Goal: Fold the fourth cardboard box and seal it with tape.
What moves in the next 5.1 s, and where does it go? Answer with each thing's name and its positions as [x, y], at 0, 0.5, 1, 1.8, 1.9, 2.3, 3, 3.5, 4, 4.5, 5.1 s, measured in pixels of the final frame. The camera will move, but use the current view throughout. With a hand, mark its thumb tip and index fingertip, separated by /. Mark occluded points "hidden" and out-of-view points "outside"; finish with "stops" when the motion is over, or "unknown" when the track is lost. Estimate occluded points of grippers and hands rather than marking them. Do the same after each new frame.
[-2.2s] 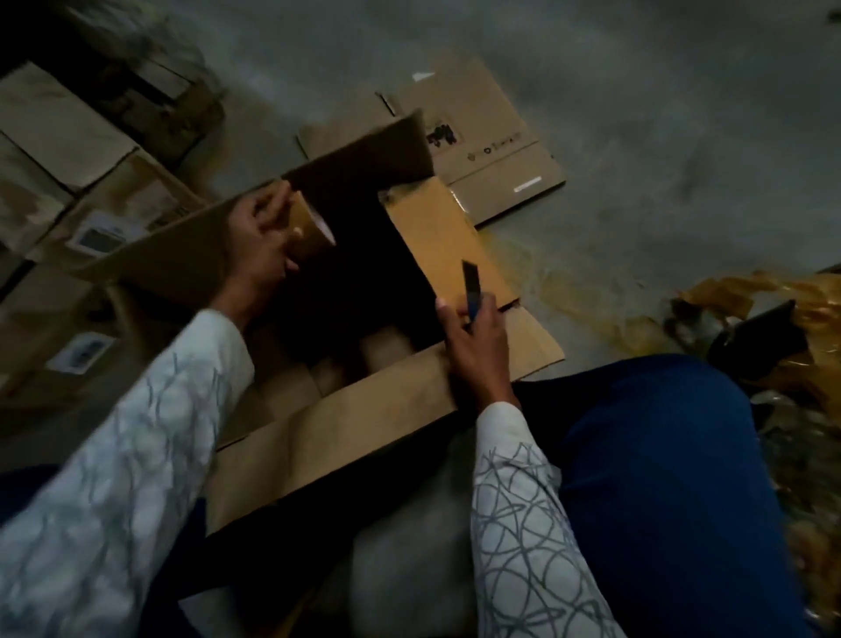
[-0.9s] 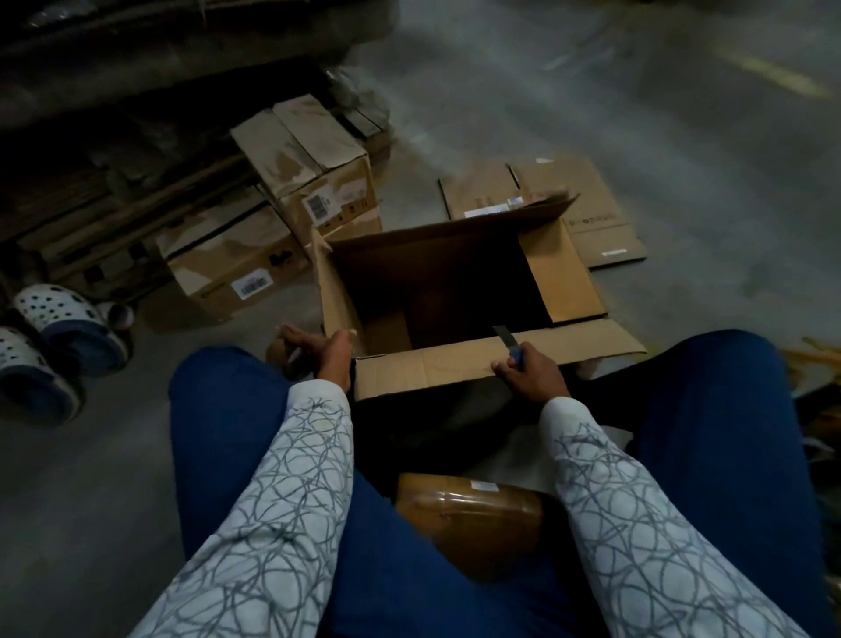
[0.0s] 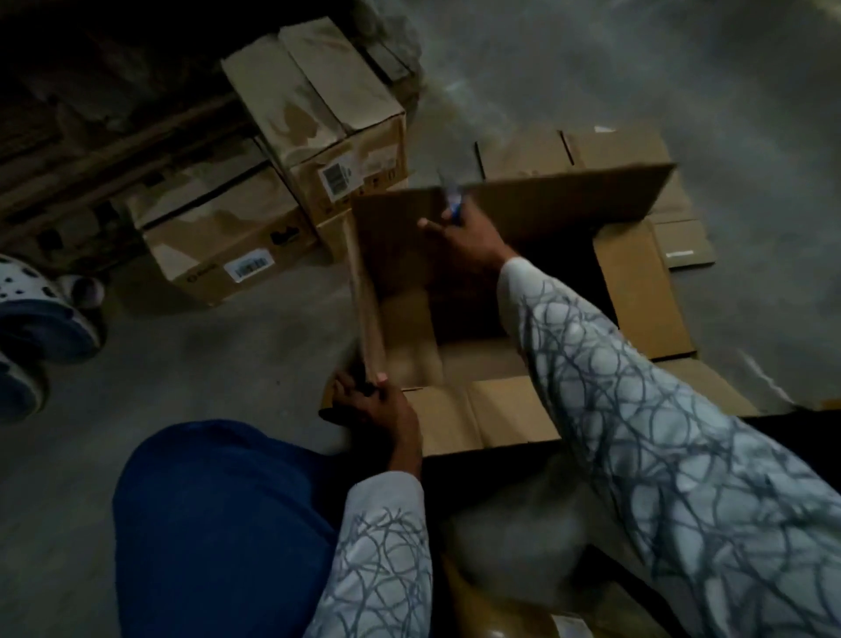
brown cardboard box with torn flaps: [513, 322] [521, 320] [532, 335] [514, 311] [513, 312] [513, 305] [523, 307] stops
roll of brown packing tape: [342, 399] [380, 345] [401, 368] [346, 331] [340, 339] [341, 328] [549, 513] [589, 568] [575, 550] [589, 542] [567, 533]
blue-handled utility knife: [453, 204] [472, 241] [612, 375] [516, 298] [500, 269] [475, 299] [639, 497] [695, 585] [671, 575] [684, 574] [639, 551]
left hand: [381, 377]/[337, 374] [493, 392]/[415, 343] [432, 395]/[378, 314] [396, 327]/[316, 317] [395, 329]/[321, 321] [386, 330]/[340, 315] [531, 468]/[525, 447] [540, 488]/[525, 462] [521, 467]/[508, 447] [577, 489]/[455, 401] [529, 465]/[521, 456]
right hand: [422, 225]/[440, 216] [450, 260]/[478, 216] [581, 393]/[613, 397] [499, 324]/[521, 291] [482, 289]/[501, 253] [468, 313]/[488, 283] [572, 544]/[598, 523] [616, 616]/[653, 618] [591, 626]/[643, 606] [603, 603]/[668, 616] [583, 598]/[628, 585]

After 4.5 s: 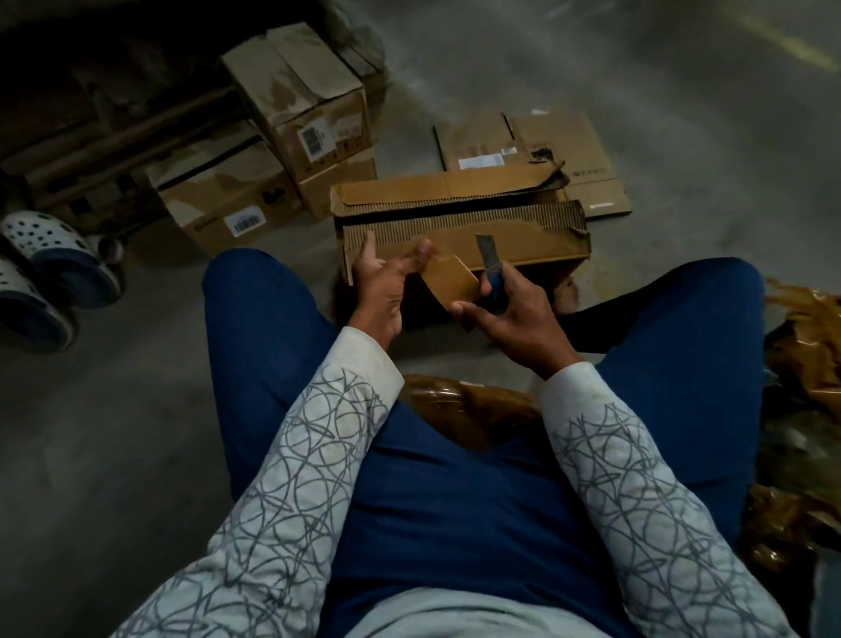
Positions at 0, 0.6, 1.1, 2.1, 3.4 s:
roll of brown packing tape: [453, 284] [446, 291] [450, 249] [386, 197] [412, 194]
blue-handled utility knife: [491, 271] [479, 280] [473, 219] [392, 175] [402, 180]
left hand: [439, 243]/[382, 235] [427, 263]/[420, 255] [419, 234]/[400, 222] [360, 210]/[357, 209] [337, 217]/[338, 226]
right hand: [456, 306]/[482, 292] [452, 319]/[474, 301] [461, 266]/[464, 235] [391, 212]/[396, 188] [408, 195]/[415, 184]

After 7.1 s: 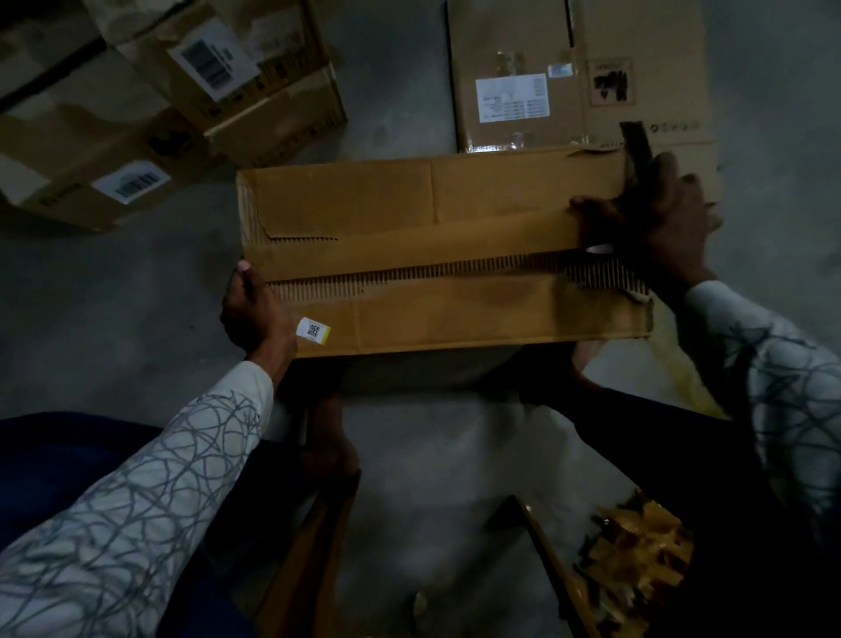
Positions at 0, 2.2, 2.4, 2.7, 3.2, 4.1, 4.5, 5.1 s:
roll of brown packing tape: hidden hidden hidden hidden [614, 251] [733, 258] [693, 248] [657, 239]
blue-handled utility knife: hidden hidden hidden hidden [612, 181] [557, 292] [623, 246] [698, 194]

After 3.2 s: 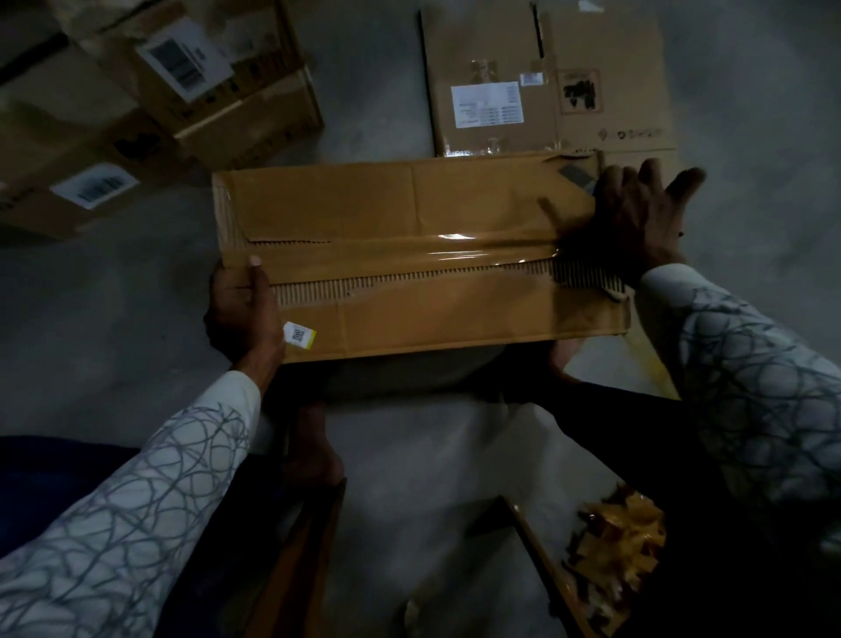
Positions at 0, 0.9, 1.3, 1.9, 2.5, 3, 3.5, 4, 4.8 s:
brown cardboard box with torn flaps: [420, 263] [427, 262] [429, 261] [434, 260] [425, 265] [426, 263] [441, 223] [450, 214] [432, 267]
roll of brown packing tape: [591, 250] [706, 251] [667, 243] [632, 237] [677, 247] [666, 249] [664, 197] [667, 140] [650, 250]
blue-handled utility knife: [587, 183] [543, 287] [602, 243] [668, 194] [735, 233] [721, 246] [681, 327] [665, 342] [707, 277]
left hand: [245, 258]/[227, 264] [480, 314]/[420, 257] unknown
right hand: [571, 215]/[614, 190] [530, 328]/[563, 295] unknown

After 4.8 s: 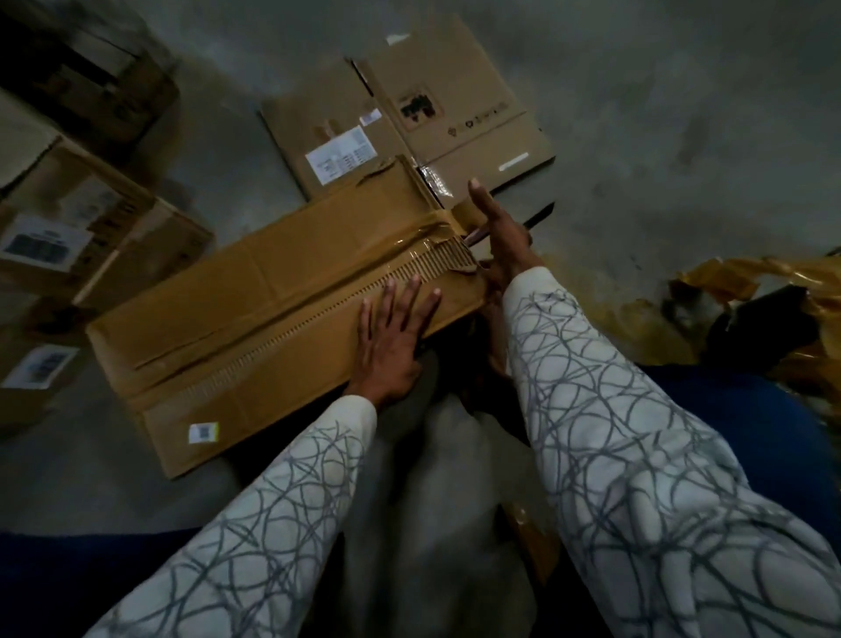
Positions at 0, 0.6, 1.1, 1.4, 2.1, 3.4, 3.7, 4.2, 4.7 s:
brown cardboard box with torn flaps: [296, 320] [295, 316] [290, 334] [280, 367] stops
roll of brown packing tape: [473, 221] [488, 183] [527, 278] [486, 456] outside outside outside outside outside
blue-handled utility knife: [534, 221] [535, 187] hidden hidden hidden outside hidden outside outside
left hand: [415, 354]/[433, 287] [414, 340]/[433, 285] [410, 347]/[409, 320] [141, 452]/[174, 430] [111, 522]/[104, 495] unknown
right hand: [464, 187]/[471, 230] [458, 150]/[496, 188] [532, 216]/[486, 230] [517, 423]/[446, 385] outside/[435, 543] outside unknown

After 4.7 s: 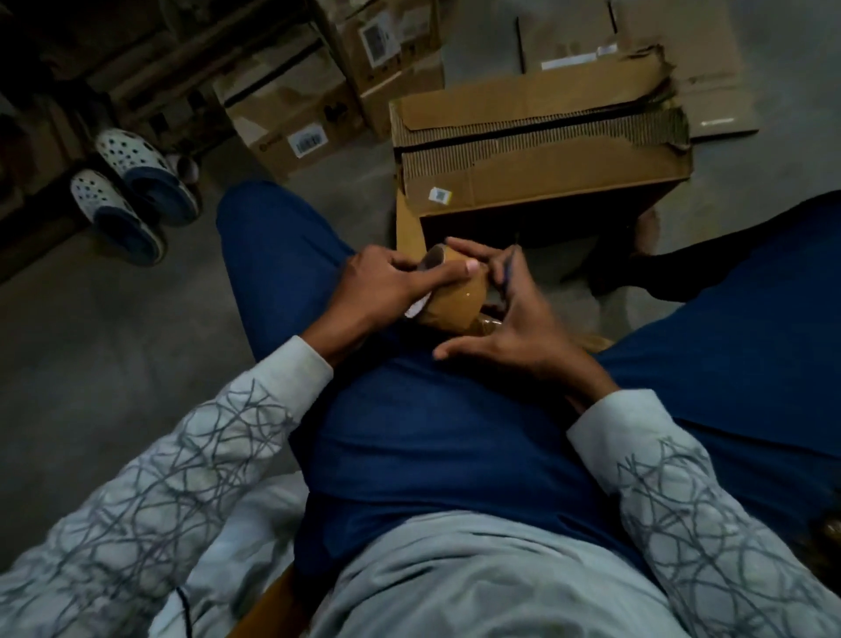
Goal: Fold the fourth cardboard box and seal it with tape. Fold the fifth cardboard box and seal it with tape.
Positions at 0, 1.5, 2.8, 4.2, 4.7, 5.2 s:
brown cardboard box with torn flaps: [540, 147] [540, 147] [540, 147] [531, 144] [598, 123] [577, 5]
roll of brown packing tape: [447, 289] [576, 156] [507, 255] [424, 186] [506, 134] [583, 87]
blue-handled utility knife: [507, 274] hidden [589, 215] [702, 159] [717, 191] [636, 75]
left hand: [474, 261]/[431, 291] [498, 274]/[503, 253] [482, 226]/[477, 232] [428, 158]/[429, 175] unknown
right hand: [436, 347]/[476, 280] [613, 145]/[590, 132] [526, 214]/[510, 231] [644, 167]/[682, 181] [637, 195]/[696, 217] [616, 91]/[659, 80]

